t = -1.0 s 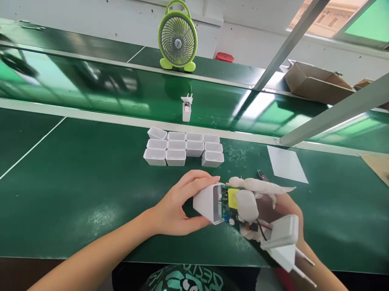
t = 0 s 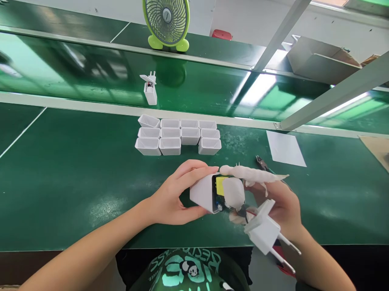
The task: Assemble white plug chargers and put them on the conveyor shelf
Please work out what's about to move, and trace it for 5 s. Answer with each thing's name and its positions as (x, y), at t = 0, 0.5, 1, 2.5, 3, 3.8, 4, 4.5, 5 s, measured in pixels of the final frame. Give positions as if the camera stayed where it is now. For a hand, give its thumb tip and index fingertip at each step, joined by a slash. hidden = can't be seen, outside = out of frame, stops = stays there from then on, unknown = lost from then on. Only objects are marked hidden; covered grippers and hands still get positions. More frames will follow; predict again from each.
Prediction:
white plastic charger shell: (204, 192) (205, 192) (217, 205) (209, 174) (211, 175) (202, 175) (201, 177) (199, 180) (211, 173)
circuit board with wired white plug cap: (237, 198) (235, 197) (213, 212) (205, 172) (205, 170) (202, 172) (201, 172) (201, 174) (221, 178)
left hand: (208, 205)/(221, 170) (209, 204)/(221, 171) (210, 234)/(221, 166) (193, 174)/(207, 163) (201, 182)/(213, 179) (207, 187)/(205, 161) (208, 186)/(205, 162) (156, 169)/(176, 155) (164, 175)/(184, 163)
right hand: (238, 207)/(241, 179) (236, 208)/(245, 179) (225, 212)/(215, 189) (207, 181)/(208, 159) (208, 181)/(208, 161) (209, 183)/(201, 171) (208, 184)/(200, 171) (212, 191)/(204, 180) (208, 194)/(203, 181)

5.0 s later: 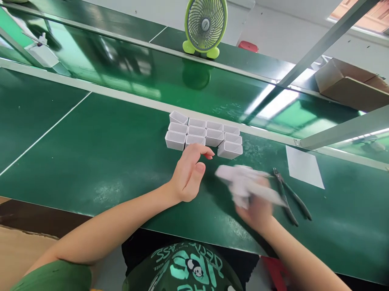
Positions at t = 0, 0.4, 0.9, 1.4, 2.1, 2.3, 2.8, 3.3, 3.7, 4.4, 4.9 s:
white plastic charger shell: (230, 175) (224, 177) (250, 179) (224, 175) (252, 190) (249, 190) (222, 180) (246, 187) (244, 186) (237, 180) (237, 175)
circuit board with wired white plug cap: (240, 181) (230, 174) (231, 173) (231, 172) (229, 175) (229, 176) (228, 178) hidden hidden (241, 177) (239, 170)
left hand: (202, 166)/(214, 160) (212, 173)/(220, 158) (228, 193)/(241, 166) (206, 175)/(219, 158) (229, 204)/(246, 174) (225, 203)/(243, 172) (209, 180)/(221, 155) (232, 205)/(245, 172) (232, 206)/(243, 169) (227, 191)/(232, 162) (222, 172)/(214, 161)
right hand: (224, 195)/(222, 181) (229, 188)/(227, 175) (247, 176)/(231, 166) (232, 190)/(220, 176) (249, 183)/(230, 169) (246, 184)/(231, 170) (226, 194)/(213, 179) (245, 183)/(232, 167) (242, 183)/(229, 168) (231, 189)/(228, 170) (226, 183)/(223, 165)

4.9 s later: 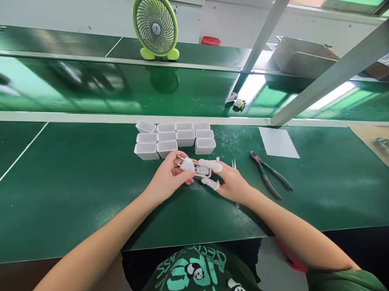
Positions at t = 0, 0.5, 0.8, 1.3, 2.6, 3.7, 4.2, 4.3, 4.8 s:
white plastic charger shell: (202, 172) (201, 172) (199, 173) (200, 174) (185, 88) (160, 102) stops
circuit board with wired white plug cap: (194, 168) (191, 168) (185, 168) (189, 173) hidden hidden hidden hidden hidden
white plastic charger shell: (167, 149) (167, 149) (167, 149) (167, 149) (196, 169) (195, 168) (195, 168) (194, 168) (195, 177)
circuit board with wired white plug cap: (237, 103) (237, 103) (237, 103) (237, 103) (237, 103) (233, 130) (229, 150) (229, 150) hidden
left hand: (196, 171)/(188, 161) (193, 165)/(188, 161) (194, 166)/(189, 162) (190, 164)/(188, 158) (197, 181)/(193, 157) (197, 177)/(194, 154) (197, 178)/(192, 157) (198, 178)/(191, 161) (195, 191)/(200, 163)
right hand: (206, 180)/(198, 163) (206, 180)/(199, 164) (207, 180)/(195, 170) (206, 180)/(205, 154) (190, 104)/(193, 100) (234, 131)/(237, 126) (246, 146)/(233, 135) (242, 147)/(231, 139) (251, 185)/(241, 139)

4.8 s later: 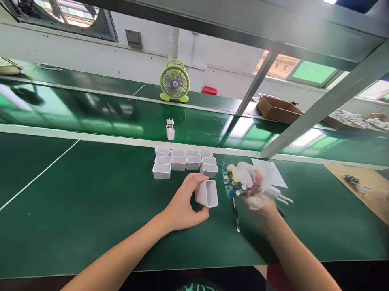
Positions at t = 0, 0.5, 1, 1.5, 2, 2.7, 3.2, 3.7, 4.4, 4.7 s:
white plastic charger shell: (207, 193) (209, 196) (209, 195) (210, 196) (210, 196) (221, 205) (215, 193) (216, 190) (208, 190) (208, 189)
circuit board with wired white plug cap: (243, 182) (231, 192) (227, 195) (229, 198) (230, 200) (220, 206) (219, 184) (219, 179) (212, 181) (212, 181)
left hand: (204, 207)/(211, 182) (207, 211)/(217, 183) (208, 210)/(218, 183) (209, 211)/(219, 184) (210, 211)/(219, 183) (208, 232)/(218, 182) (206, 195)/(211, 181) (203, 197)/(213, 190) (208, 195)/(205, 190) (212, 201)/(206, 190)
right hand: (250, 199)/(241, 165) (236, 217)/(234, 182) (234, 215)/(232, 182) (234, 218)/(230, 186) (237, 221)/(236, 188) (225, 222)/(216, 195) (212, 202)/(214, 180) (213, 198)/(212, 179) (212, 200)/(208, 188) (213, 200)/(209, 185)

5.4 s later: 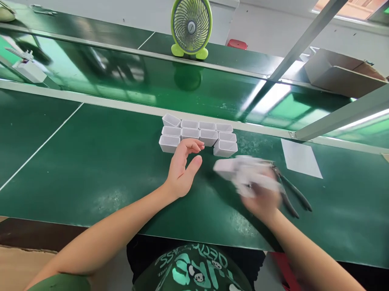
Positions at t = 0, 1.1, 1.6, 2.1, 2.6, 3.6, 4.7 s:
white plastic charger shell: hidden (238, 173) (237, 174) (223, 174) (221, 173) (224, 171) (225, 172)
metal tweezers: (253, 172) (253, 172) (253, 172) (253, 172) (253, 172) (247, 167) (236, 169)
left hand: (200, 158)/(201, 153) (228, 203)/(234, 162) (226, 197)/(235, 160) (223, 186)/(223, 158) (220, 184)/(220, 161) (219, 177)/(210, 162) (221, 178)/(212, 163)

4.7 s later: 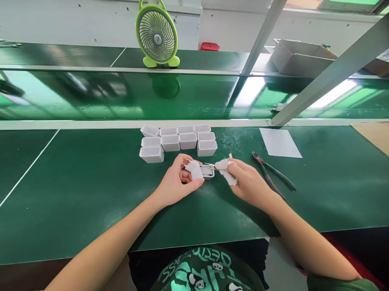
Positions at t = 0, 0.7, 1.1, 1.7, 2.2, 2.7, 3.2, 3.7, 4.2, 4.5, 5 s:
circuit board with wired white plug cap: (280, 107) (280, 107) (280, 107) (280, 107) (280, 107) (280, 107) (280, 107) (280, 107) (280, 107) (176, 101) (226, 145)
metal tweezers: (218, 167) (218, 167) (217, 169) (226, 163) (221, 170) (230, 168) (230, 171) (228, 165) stops
right hand: (230, 174)/(220, 175) (232, 174)/(223, 176) (231, 175)/(224, 180) (225, 168)/(218, 159) (211, 181)/(203, 170) (221, 173)/(211, 160) (220, 174)/(210, 164) (227, 167)/(222, 153) (206, 119)/(198, 99) (192, 115)/(183, 98) (229, 151)/(228, 130)

